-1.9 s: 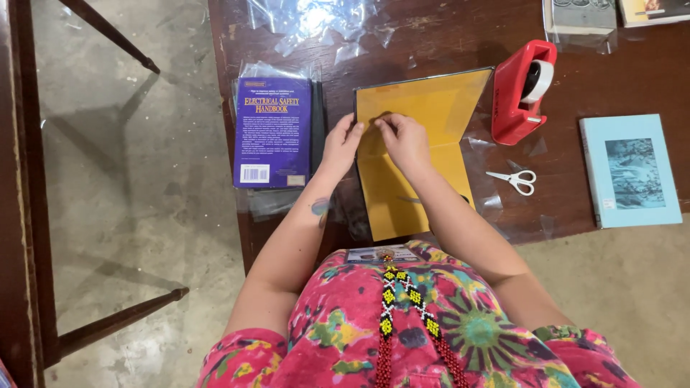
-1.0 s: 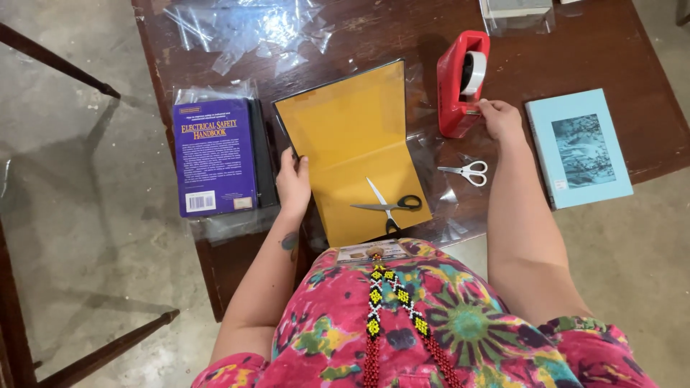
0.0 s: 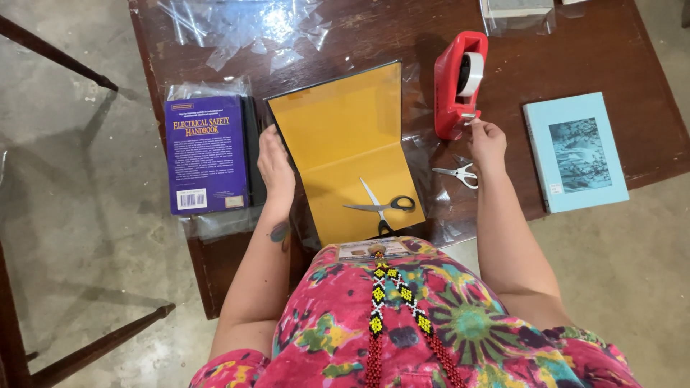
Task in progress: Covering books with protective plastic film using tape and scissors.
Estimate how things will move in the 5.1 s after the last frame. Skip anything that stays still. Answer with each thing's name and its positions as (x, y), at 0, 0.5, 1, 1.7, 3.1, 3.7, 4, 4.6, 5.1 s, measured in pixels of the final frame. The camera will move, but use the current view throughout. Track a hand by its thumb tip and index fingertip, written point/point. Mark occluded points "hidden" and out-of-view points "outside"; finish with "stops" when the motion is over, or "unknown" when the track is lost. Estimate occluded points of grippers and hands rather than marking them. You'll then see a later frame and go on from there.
black hardcover book with yellow endpapers in clear film: (347, 157) (348, 159) (352, 161) (365, 158) (387, 183) (373, 172) (367, 149) (362, 149) (362, 153)
left hand: (268, 134)/(279, 126) (257, 141)/(274, 132) (293, 133)/(284, 136) (312, 135)/(308, 142) (351, 156)/(348, 145) (343, 173)/(337, 156) (335, 167)/(335, 147) (362, 193)/(362, 189) (382, 198)/(386, 169)
right hand: (475, 118)/(469, 125) (471, 119)/(467, 127) (444, 145)/(441, 153) (315, 120)/(314, 82) (418, 212)/(416, 232) (394, 208)/(400, 212) (409, 162)/(407, 148) (359, 185)/(350, 164) (395, 192)/(397, 173)

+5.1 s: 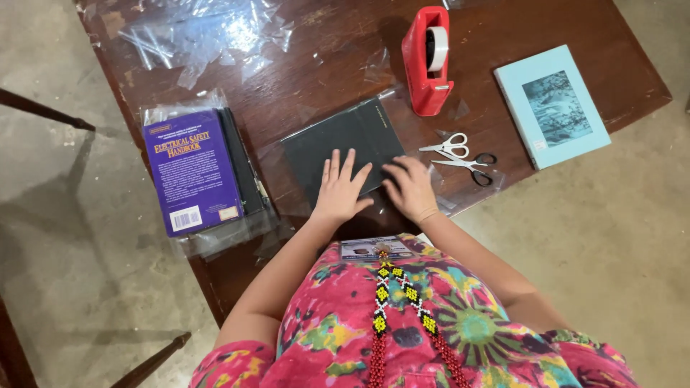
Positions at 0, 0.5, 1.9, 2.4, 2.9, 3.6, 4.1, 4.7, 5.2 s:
black hardcover book with yellow endpapers in clear film: (343, 154) (350, 155) (315, 164) (315, 165) (334, 157) (375, 146) (387, 143) (377, 153) (353, 171)
black-handled scissors: (470, 164) (473, 154) (355, 116) (354, 119) (314, 190) (296, 146) (299, 129) (432, 154) (465, 171)
left hand: (370, 197)/(369, 168) (369, 195)/(374, 160) (347, 81)/(336, 89) (349, 80)/(335, 89) (272, 106)/(264, 99) (286, 86)/(297, 99) (312, 107)/(314, 98) (331, 124)/(325, 111) (383, 116)/(379, 113)
right hand: (382, 189)/(380, 170) (479, 169)/(479, 145) (353, 128)/(372, 113) (357, 129)/(379, 117) (330, 205)/(334, 183) (318, 163)/(320, 142) (322, 155)/(328, 137) (444, 174)/(448, 161) (431, 125)/(439, 94)

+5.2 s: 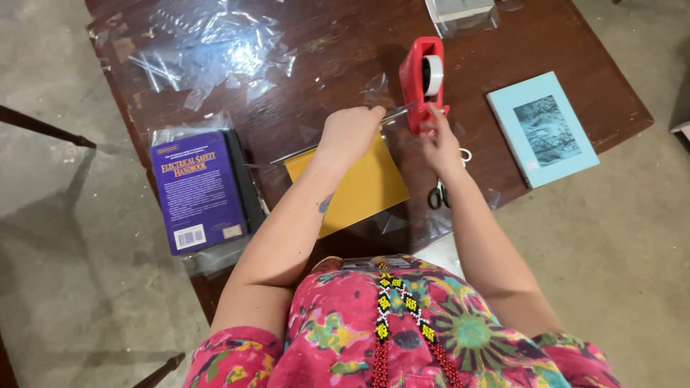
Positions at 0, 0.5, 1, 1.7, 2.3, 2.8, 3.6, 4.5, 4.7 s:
black hardcover book with yellow endpapers in clear film: (345, 178) (335, 165) (330, 165) stops
left hand: (375, 126)/(372, 123) (356, 104)/(356, 100) (365, 110)/(355, 102) (369, 111)/(356, 97) (374, 99)/(353, 101) (375, 99)/(352, 103) (378, 106)/(350, 105) (365, 103)/(350, 98) (364, 103)/(350, 97)
right hand: (422, 136)/(431, 107) (380, 132)/(389, 132) (376, 122)/(383, 115) (392, 119)/(407, 96) (385, 117)/(392, 118) (369, 119)/(375, 119) (366, 119)/(365, 115) (374, 134)/(382, 134) (377, 136)/(383, 140)

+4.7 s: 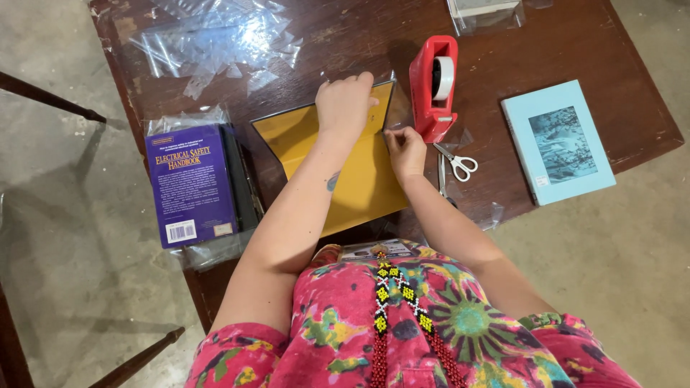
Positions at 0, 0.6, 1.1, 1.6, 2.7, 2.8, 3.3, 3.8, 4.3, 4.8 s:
left hand: (376, 98)/(362, 91) (377, 102)/(364, 91) (383, 118)/(370, 112) (374, 104)/(361, 94) (375, 99)/(361, 89) (375, 100)/(361, 89) (369, 103)/(360, 89) (361, 100)/(360, 88) (372, 101)/(362, 88) (372, 99)/(364, 91)
right hand: (388, 132)/(394, 137) (384, 132)/(387, 126) (392, 137)/(391, 123) (404, 132)/(425, 102) (392, 138)/(396, 141) (387, 139)/(393, 138) (372, 132)/(374, 121) (371, 134)/(366, 123) (386, 133)/(393, 127) (453, 102)/(451, 117)

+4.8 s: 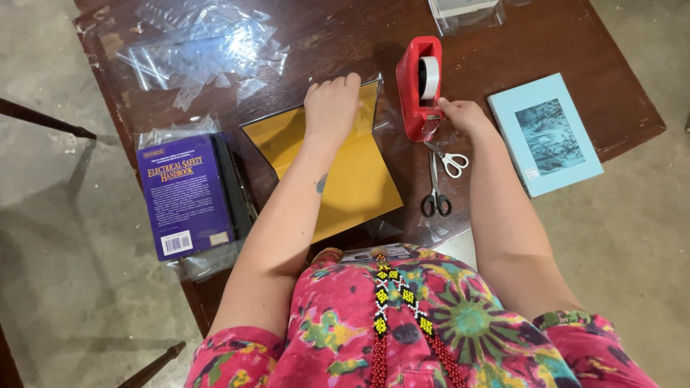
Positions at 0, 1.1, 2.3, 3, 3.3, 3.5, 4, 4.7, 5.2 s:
black hardcover book with yellow endpapers in clear film: (327, 158) (325, 161) (325, 164) (330, 167) (344, 160) (344, 159) (357, 152) (364, 149) (359, 145)
left hand: (360, 99)/(351, 91) (358, 99)/(349, 92) (352, 94)/(350, 94) (352, 103)/(350, 96) (289, 134)/(286, 125) (276, 142)/(274, 130) (276, 148)/(273, 145) (284, 155)/(276, 152) (294, 151)/(286, 151)
right hand: (439, 99)/(439, 114) (437, 121)/(431, 130) (364, 96)/(379, 99) (380, 101)/(383, 96) (397, 93)/(399, 87) (387, 85)/(395, 71) (302, 161)/(297, 156) (314, 184)/(308, 180) (303, 179)/(305, 139)

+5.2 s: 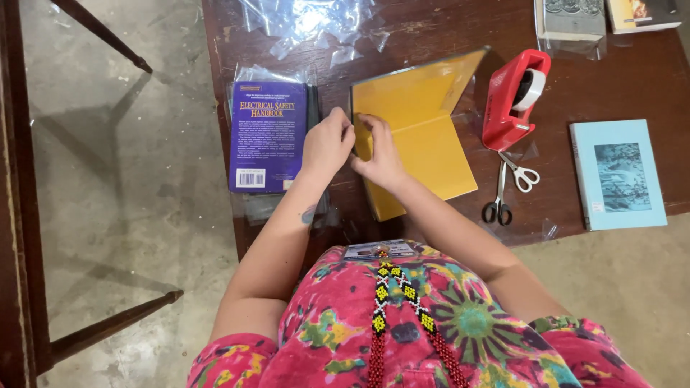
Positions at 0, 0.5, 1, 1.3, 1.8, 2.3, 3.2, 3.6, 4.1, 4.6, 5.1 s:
black hardcover book with yellow endpapers in clear film: (415, 134) (413, 134) (395, 128) (384, 128) (383, 131) (383, 134) (393, 137) (394, 138) (410, 154) (393, 152) (386, 154)
left hand: (351, 127)/(343, 125) (360, 113)/(338, 90) (344, 106)/(343, 103) (334, 106)/(330, 100) (331, 107)/(330, 100) (333, 106)/(332, 101) (347, 112)/(345, 104) (351, 114)/(351, 109) (364, 156)/(362, 137) (336, 166)/(351, 146) (381, 203)/(397, 180)
right hand: (351, 156)/(363, 116) (375, 122)/(371, 122) (520, 117)/(531, 115) (507, 107)/(500, 118) (501, 127)/(495, 136) (499, 129)/(492, 137) (357, 106)/(360, 50) (402, 92)/(421, 41) (467, 174)/(480, 161) (468, 175)/(462, 177) (434, 165)/(444, 171)

